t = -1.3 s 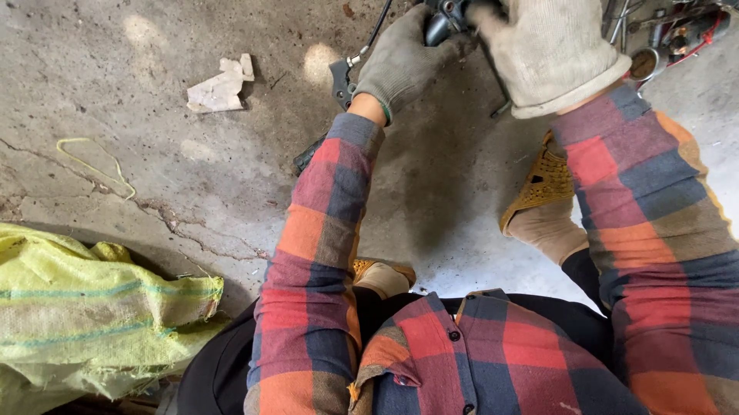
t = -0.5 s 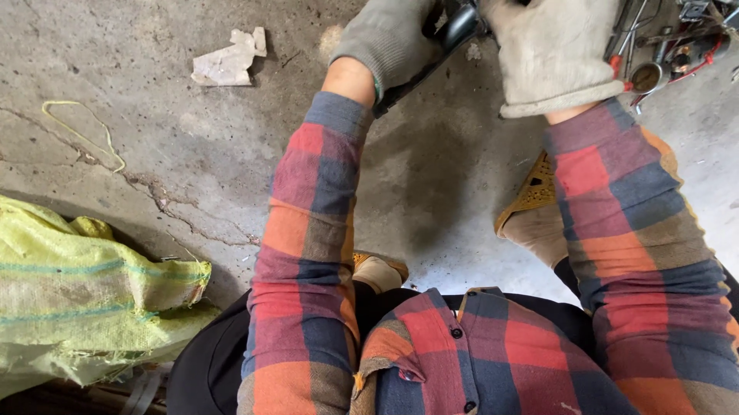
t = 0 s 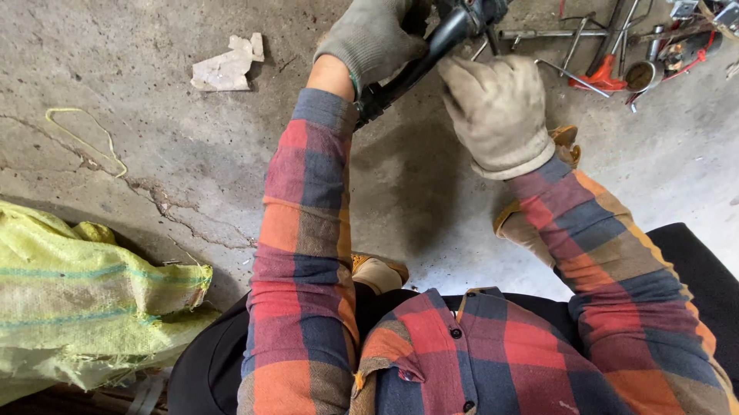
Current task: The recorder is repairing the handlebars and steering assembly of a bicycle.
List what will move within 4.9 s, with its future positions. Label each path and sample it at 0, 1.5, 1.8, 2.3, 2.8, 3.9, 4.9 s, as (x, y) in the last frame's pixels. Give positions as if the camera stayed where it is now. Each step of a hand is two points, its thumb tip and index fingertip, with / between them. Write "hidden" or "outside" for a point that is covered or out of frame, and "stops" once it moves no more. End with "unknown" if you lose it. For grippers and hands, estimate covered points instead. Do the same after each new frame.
black bicycle handlebar with stem: (477, 9) (469, 14) (476, 16) (474, 11) (475, 12) (479, 13) (458, 20)
small silver hex key: (479, 50) hidden (484, 46) (500, 38) (495, 31) (500, 14) hidden
left hand: (423, 44)/(415, 30) (421, 47)/(421, 21) (426, 49)/(421, 26) (421, 46)/(419, 25) (421, 48)/(422, 21) (423, 53)/(420, 21) (453, 19)/outside
right hand: (456, 87)/(451, 69) (473, 4)/outside (443, 87)/(444, 68) (532, 41)/(524, 18) (516, 1)/outside (530, 3)/(530, 2) (471, 55)/(463, 29)

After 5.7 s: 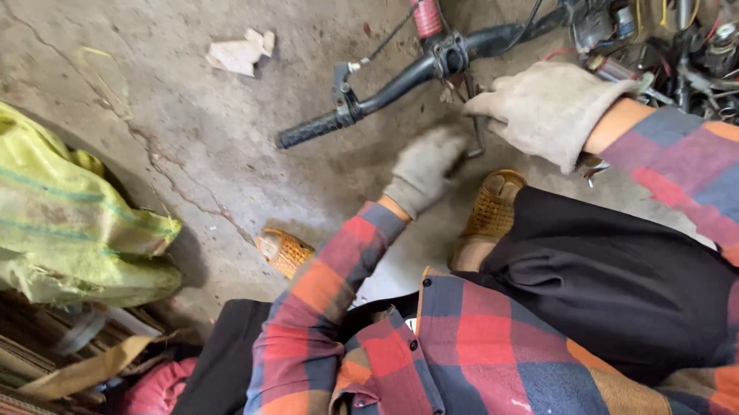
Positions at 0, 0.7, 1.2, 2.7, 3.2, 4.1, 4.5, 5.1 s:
small silver hex key: hidden hidden hidden (451, 88) (442, 66) (452, 61) (456, 59) hidden
left hand: (450, 160)/(467, 135) (434, 98)/(417, 73) (412, 134)/(409, 116) (421, 147)/(424, 126) (433, 75)/(428, 18) (433, 140)/(432, 123) (435, 104)/(453, 67) (413, 134)/(400, 103)
right hand: (494, 128)/(470, 112) (458, 110)/(445, 50) (440, 131)/(418, 108) (465, 116)/(467, 109) (458, 88)/(464, 49) (456, 129)/(436, 111) (477, 114)/(473, 55) (436, 137)/(427, 115)

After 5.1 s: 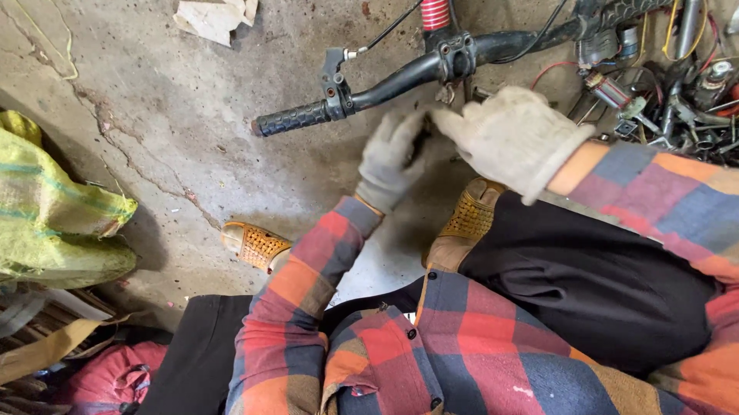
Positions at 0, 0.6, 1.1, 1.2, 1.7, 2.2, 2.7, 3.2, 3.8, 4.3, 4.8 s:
black bicycle handlebar with stem: (456, 56) (456, 56) (456, 56) (456, 56) (456, 56) (457, 62) (446, 52) (443, 52) (443, 50) (443, 54) (447, 56)
small silver hex key: hidden hidden hidden hidden (568, 73) (484, 40) (470, 18) (461, 19) hidden hidden (475, 42)
left hand: (430, 139)/(422, 106) (443, 97)/(442, 64) (436, 88)/(438, 59) (437, 91)/(440, 60) (474, 135)/(478, 99) (437, 85)/(411, 37) (442, 78)/(417, 17) (442, 78)/(418, 15) (439, 62)/(453, 17) (438, 75)/(453, 41) (435, 89)/(405, 31)
right hand: (460, 146)/(452, 122) (472, 130)/(472, 69) (456, 76)/(444, 59) (457, 70)/(447, 60) (571, 78)/(557, 71) (527, 55)/(488, 40) (492, 25)/(470, 13) (459, 31)/(459, 14) (463, 35)/(460, 22) (457, 36)/(449, 26) (478, 47)/(482, 46)

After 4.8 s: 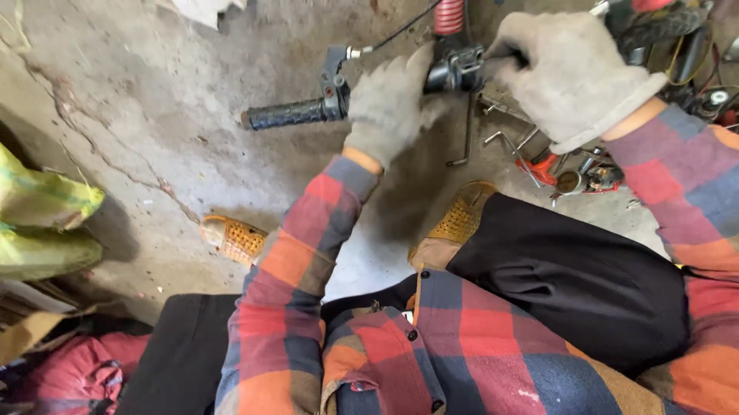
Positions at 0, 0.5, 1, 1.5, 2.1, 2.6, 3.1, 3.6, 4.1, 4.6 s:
black bicycle handlebar with stem: (465, 69) (458, 56) (465, 65) (457, 74) (445, 78) (463, 63) stops
small silver hex key: (497, 59) (484, 50) (491, 54) (469, 59) hidden hidden (453, 93) (464, 72) (465, 46) hidden
left hand: (445, 100)/(421, 38) (455, 86)/(436, 46) (457, 77)/(443, 58) (455, 101)/(437, 60) (455, 97)/(429, 75) (399, 121)/(398, 89) (447, 148)/(447, 116) (459, 121)/(462, 90) (429, 92)/(428, 46) (369, 88)/(348, 50)
right hand: (500, 65)/(502, 63) (485, 72)/(498, 76) (492, 59)/(496, 59) (512, 64)/(477, 58) (425, 62)/(419, 50) (429, 109)/(420, 91) (465, 108)/(472, 89) (482, 104)/(483, 90) (504, 42)/(490, 32) (411, 108)/(402, 76)

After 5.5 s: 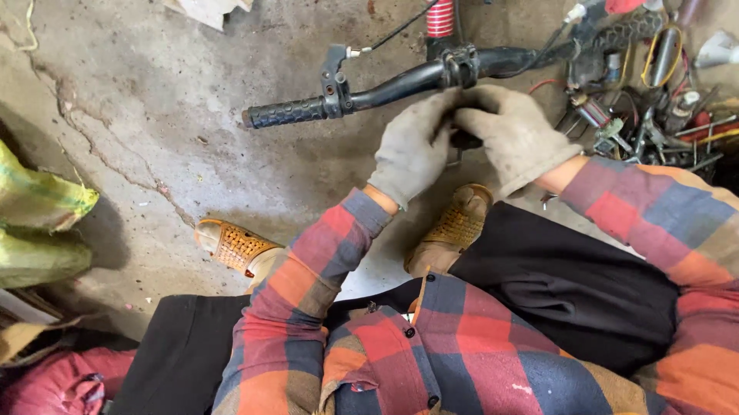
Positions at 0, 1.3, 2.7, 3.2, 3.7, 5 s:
black bicycle handlebar with stem: (460, 66) (453, 71) (446, 78) (445, 73) (448, 83) (448, 83)
left hand: (444, 119)/(452, 87) (427, 82)/(434, 38) (400, 86)/(399, 54) (427, 78)/(438, 40) (425, 136)/(431, 95) (375, 65)/(364, 31)
right hand: (462, 122)/(447, 111) (477, 165)/(455, 141) (445, 143)/(444, 116) (466, 84)/(456, 56) (464, 145)/(456, 126) (490, 67)/(488, 58)

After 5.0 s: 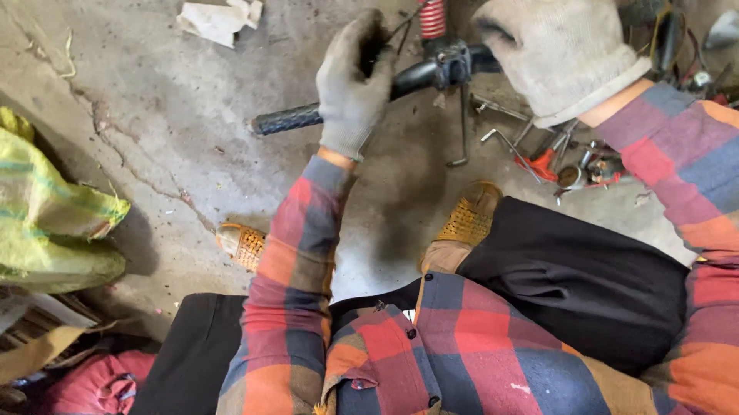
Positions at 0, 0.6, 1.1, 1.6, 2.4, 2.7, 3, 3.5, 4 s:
black bicycle handlebar with stem: (453, 65) (481, 76) (480, 79) (454, 73) (454, 73) (457, 77) (458, 79) (462, 80) (463, 82)
small silver hex key: hidden hidden hidden hidden (498, 79) (488, 80) (483, 79) (487, 77) (480, 77)
left hand: (382, 48)/(370, 13) (414, 21)/(417, 6) (427, 15)/(439, 4) outside (467, 74)/(465, 25) (439, 90)/(433, 39) (436, 93)/(437, 37) (442, 93)/(439, 39) (443, 95)/(441, 42)
right hand: (492, 38)/(491, 30) (617, 9)/(602, 1) (620, 27)/(609, 18) (516, 66)/(508, 48) (508, 103)/(511, 81) (503, 93)/(506, 81) (492, 92)/(496, 81) (497, 90)/(497, 80) (487, 92)/(492, 81)

